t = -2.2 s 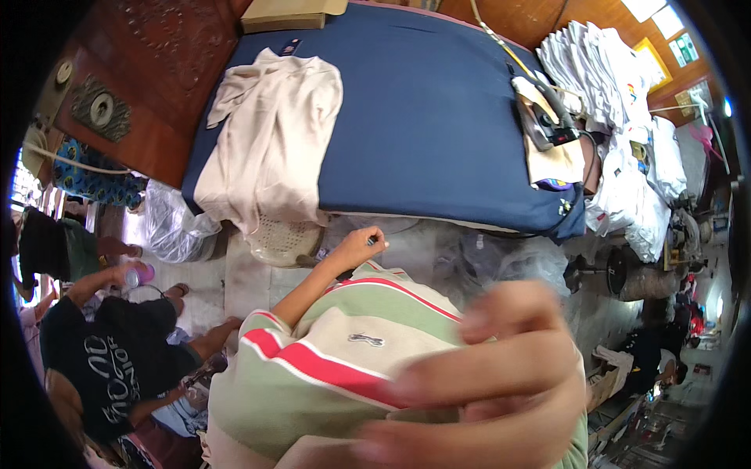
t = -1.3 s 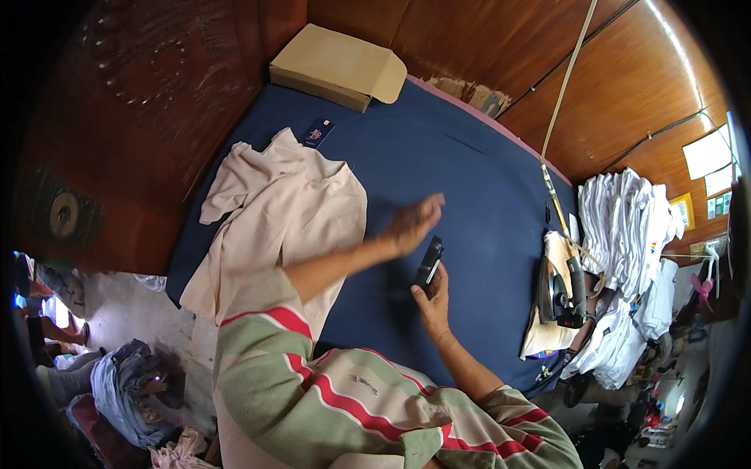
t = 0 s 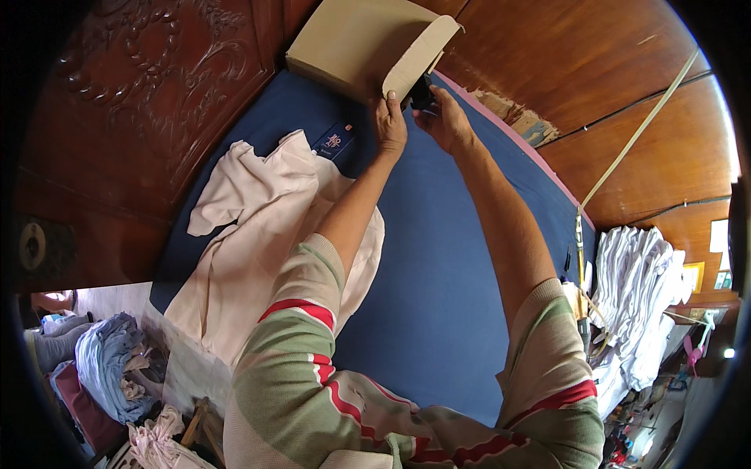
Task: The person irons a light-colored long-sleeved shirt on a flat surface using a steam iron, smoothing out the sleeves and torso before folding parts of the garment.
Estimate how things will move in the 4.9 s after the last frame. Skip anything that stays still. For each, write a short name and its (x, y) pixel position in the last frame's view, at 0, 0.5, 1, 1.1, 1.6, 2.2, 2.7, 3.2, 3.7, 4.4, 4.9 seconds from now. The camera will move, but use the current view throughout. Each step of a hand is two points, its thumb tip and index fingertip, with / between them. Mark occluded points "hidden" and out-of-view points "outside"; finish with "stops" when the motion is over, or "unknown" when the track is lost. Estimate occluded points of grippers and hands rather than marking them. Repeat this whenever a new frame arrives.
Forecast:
cream long-sleeved shirt: (268, 240) (268, 240) (268, 240) (268, 240) (302, 258) (320, 313) outside (384, 340) (352, 294) (364, 307) (381, 308)
flat cardboard box: (366, 47) (367, 62) stops
left hand: (392, 89)/(381, 78) (429, 123)/(417, 87) (433, 212)/(448, 183) (424, 273)/(441, 248) (320, 171)/(307, 141) (184, 216)/(194, 173) unknown
right hand: (434, 86)/(423, 93) (479, 136)/(480, 120) outside outside (390, 295)/(385, 288) (526, 292)/(539, 267) outside/(648, 457) (542, 308)/(566, 291) (426, 397)/(435, 393) (510, 352)/(503, 346) (514, 265)/(517, 256)

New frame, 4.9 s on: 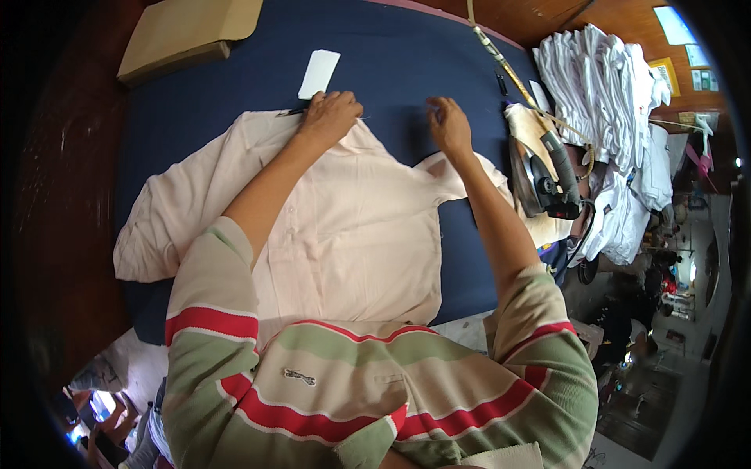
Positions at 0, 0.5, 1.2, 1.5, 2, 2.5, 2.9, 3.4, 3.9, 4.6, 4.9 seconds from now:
cream long-sleeved shirt: (323, 223) (324, 202) (330, 205) (329, 205) (330, 207) (323, 209) (315, 231) (284, 235) (270, 250) (283, 228) (291, 222)
small black thread snips: (502, 86) (500, 83) (378, 101) (361, 97) (360, 94) (442, 77) (457, 83) stops
left hand: (357, 118)/(358, 113) (352, 102)/(350, 104) (353, 81)/(351, 85) (354, 78)/(350, 83) (355, 77)/(352, 82) (279, 104)/(282, 78) (189, 144)/(180, 140) (349, 258)/(364, 238) (327, 320)/(342, 311) (307, 139)/(310, 132) (317, 106)/(317, 99)
right hand: (436, 112)/(435, 102) (495, 91)/(501, 89) (381, 100)/(381, 104) (370, 101)/(371, 108) (368, 98)/(371, 105) (436, 99)/(448, 78) (431, 153)/(433, 146) (457, 166)/(456, 145) (486, 223)/(488, 215) (459, 169)/(457, 158) (465, 154)/(465, 141)

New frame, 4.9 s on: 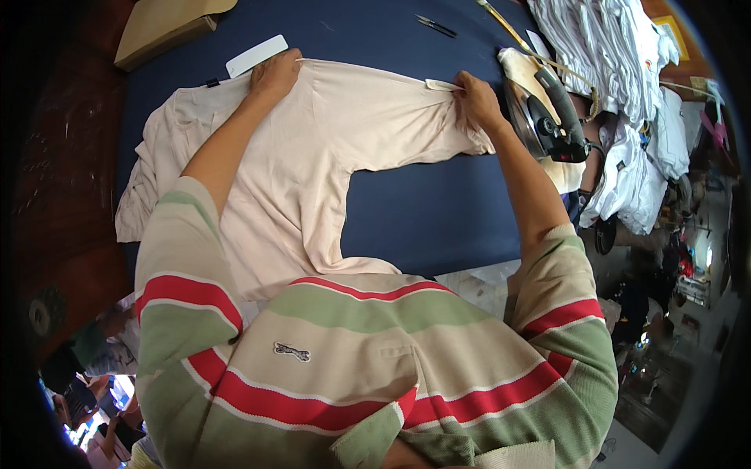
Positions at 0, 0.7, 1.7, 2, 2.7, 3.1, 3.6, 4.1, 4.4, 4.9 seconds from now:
cream long-sleeved shirt: (276, 176) (268, 155) (237, 177) (237, 177) (237, 177) (266, 170) (269, 167) stops
steam iron: (549, 120) (549, 120) (527, 117) (414, 138) (394, 142) (366, 120) (361, 104) (406, 136) (429, 140) (362, 114)
left hand: (295, 64)/(295, 58) (381, 137)/(380, 97) (433, 201)/(451, 189) (360, 206)/(366, 187) (321, 132)/(323, 112) (304, 72)/(302, 65) (300, 72)/(297, 71) (326, 71)/(321, 62) (322, 70)/(320, 63) (310, 66)/(312, 65)
right hand: (452, 95)/(451, 83) (463, 172)/(462, 166) (534, 101)/(545, 79) (419, 115)/(422, 75) (365, 110)/(398, 105) (340, 83)/(371, 78) (334, 69)/(366, 63) (388, 100)/(411, 90) (420, 101)/(440, 97) (344, 90)/(364, 77)

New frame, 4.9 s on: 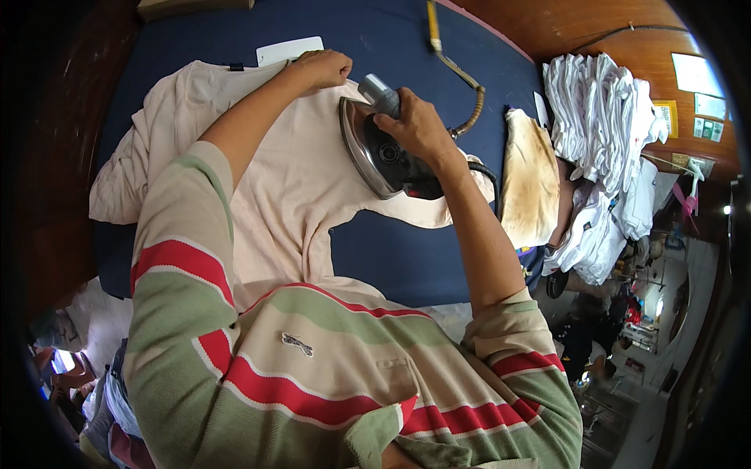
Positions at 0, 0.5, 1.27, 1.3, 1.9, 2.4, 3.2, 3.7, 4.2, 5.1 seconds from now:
cream long-sleeved shirt: (272, 174) (268, 173) (270, 175) (270, 175) (275, 172) (269, 173) (251, 175) stops
steam iron: (385, 147) (384, 135) (384, 138) (385, 138) (382, 142) (380, 129) (438, 178) (392, 149) (487, 237) (540, 194)
left hand: (340, 79)/(341, 78) (330, 79)/(331, 73) (338, 75)/(329, 73) (338, 75)/(329, 73) (339, 74)/(328, 72) (338, 73)/(328, 72) (339, 218)/(348, 211) (335, 215)/(343, 208) (341, 210)/(344, 200) (427, 190)/(426, 159)
right hand: (379, 121)/(397, 111) (377, 97)/(396, 90) (378, 104)/(396, 95) (379, 102)/(396, 92) (375, 109)/(393, 98) (372, 93)/(393, 89) (441, 147)/(455, 143) (382, 116)/(399, 105) (504, 218)/(513, 193) (475, 298)/(473, 293)

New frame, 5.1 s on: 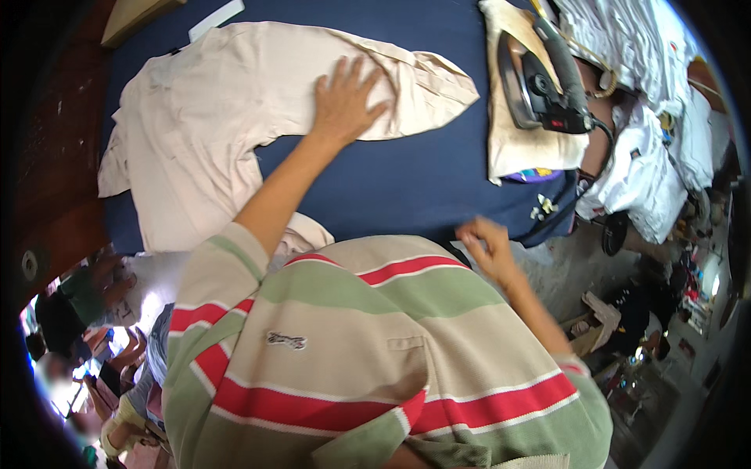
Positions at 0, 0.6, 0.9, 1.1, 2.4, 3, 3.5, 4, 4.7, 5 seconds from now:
cream long-sleeved shirt: (211, 129) (211, 129) (202, 143) (209, 146) (214, 128) stops
steam iron: (542, 88) (542, 88) (542, 88) (542, 88) (539, 87) (392, 99) (274, 88) (278, 103) (360, 106) (354, 94)
left hand: (384, 104)/(376, 70) (379, 135)/(373, 101) (312, 248)/(308, 229) (259, 253)/(254, 239) (348, 163)/(344, 133) (276, 150)/(273, 136) (273, 149)/(271, 136) (274, 151)/(272, 138) (329, 43)/(339, 23) (323, 33)/(328, 25)
right hand: (467, 235)/(464, 229) (472, 255)/(470, 248) (472, 205)/(468, 198) (443, 155)/(439, 146) (552, 65)/(574, 56) (411, 67)/(433, 26) (269, 45)/(298, 19) (277, 64)/(298, 32) (375, 72)/(398, 48) (367, 63)/(391, 40)

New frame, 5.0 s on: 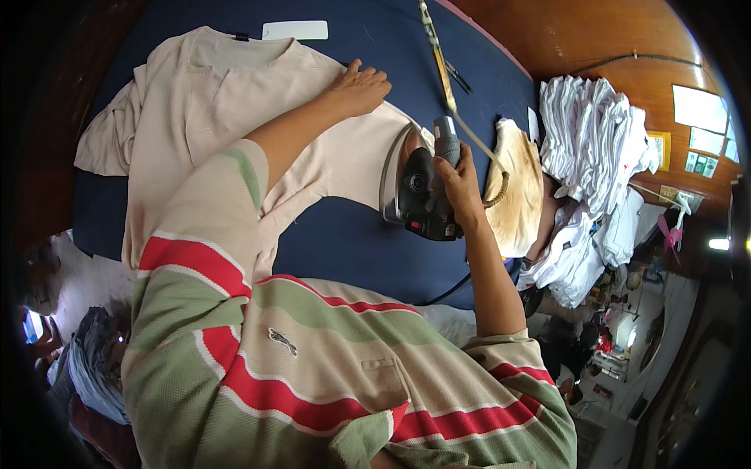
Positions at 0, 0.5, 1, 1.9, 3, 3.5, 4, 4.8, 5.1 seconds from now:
cream long-sleeved shirt: (229, 129) (229, 129) (257, 155) (236, 155) stops
steam iron: (418, 185) (410, 160) (411, 162) (393, 145) (430, 199) (427, 208) (418, 198) (384, 135) (378, 135)
left hand: (376, 98)/(381, 92) (372, 91)/(371, 86) (334, 70)/(339, 67) (325, 65)/(334, 49) (359, 201)/(360, 194) (355, 199)/(357, 192) (353, 202)/(355, 193) (340, 201)/(345, 192) (325, 198)/(328, 189)
right hand: (433, 162)/(445, 143) (422, 133)/(433, 116) (420, 136)/(429, 115) (394, 117)/(403, 92) (442, 158)/(455, 163) (436, 171)/(447, 172) (429, 162)/(438, 163) (386, 97)/(400, 90) (376, 96)/(389, 89)

